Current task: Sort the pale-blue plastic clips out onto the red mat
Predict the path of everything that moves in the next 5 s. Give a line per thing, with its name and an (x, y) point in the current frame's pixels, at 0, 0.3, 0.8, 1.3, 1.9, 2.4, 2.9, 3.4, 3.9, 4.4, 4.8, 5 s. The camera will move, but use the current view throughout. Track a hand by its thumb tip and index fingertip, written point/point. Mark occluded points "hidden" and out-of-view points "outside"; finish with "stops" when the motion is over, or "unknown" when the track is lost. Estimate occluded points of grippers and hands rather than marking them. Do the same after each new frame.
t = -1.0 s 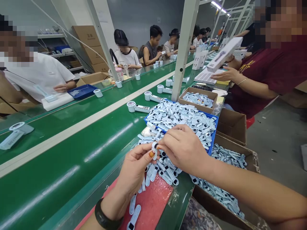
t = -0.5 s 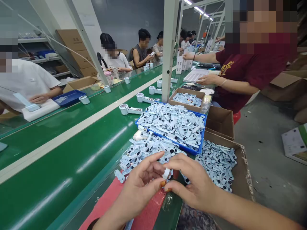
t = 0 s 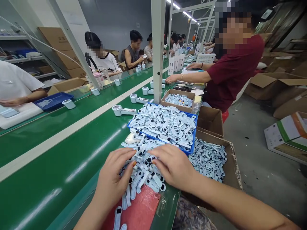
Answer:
handful of pale-blue clips: hidden hidden hidden hidden hidden hidden (193, 172) (230, 156) (101, 217) outside stops
left hand: (133, 163)/(137, 153) (136, 164)/(141, 154) (135, 165)/(141, 154) (136, 165)/(141, 154) (129, 161)/(133, 153) (100, 152)/(99, 148) (109, 154)/(106, 148) (113, 163)/(109, 156) (63, 214)/(96, 189) (79, 208)/(99, 192) (84, 207)/(101, 191) (84, 209)/(101, 191)
right hand: (154, 160)/(148, 153) (159, 137)/(154, 133) (170, 122)/(166, 119) (173, 117)/(170, 115) (202, 138)/(200, 134) (188, 169)/(190, 160) (189, 171)/(189, 169) (233, 148)/(228, 144) outside (123, 194)/(116, 197) (135, 217)/(128, 210) (134, 225)/(125, 221)

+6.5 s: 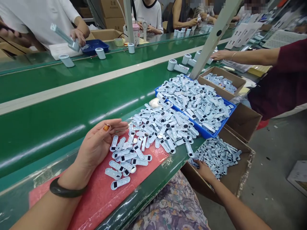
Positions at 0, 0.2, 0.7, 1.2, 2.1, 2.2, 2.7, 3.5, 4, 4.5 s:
handful of pale-blue clips: (127, 157) (127, 157) (127, 157) (127, 157) (127, 157) (127, 157) (127, 157) (127, 157) (125, 155) (132, 139)
handful of pale-blue clips: (194, 164) (196, 163) (245, 149) (153, 144) (122, 146) (122, 146) (122, 146) (122, 146) (127, 144) (135, 127)
left hand: (111, 126)/(120, 121) (111, 125)/(120, 120) (111, 126)/(120, 121) (112, 127)/(121, 122) (109, 128)/(122, 124) (109, 128)/(123, 125) (109, 126)/(123, 123) (115, 129)/(124, 123) (125, 134)/(134, 129) (130, 114)/(133, 115)
right hand: (192, 165)/(194, 161) (195, 164)/(195, 161) (248, 146)/(247, 144) (147, 146)/(145, 138) (138, 132)/(127, 123) (137, 133)/(126, 123) (171, 121)/(165, 115) (176, 132)/(177, 118) (121, 164)/(129, 131) (136, 138)/(131, 122)

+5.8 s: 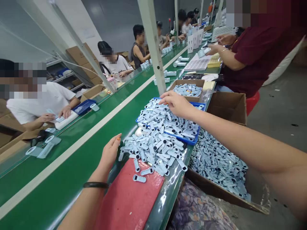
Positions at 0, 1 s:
left hand: (122, 137)/(122, 134) (135, 142)/(137, 139)
right hand: (170, 104)/(159, 106) (163, 163)/(164, 139)

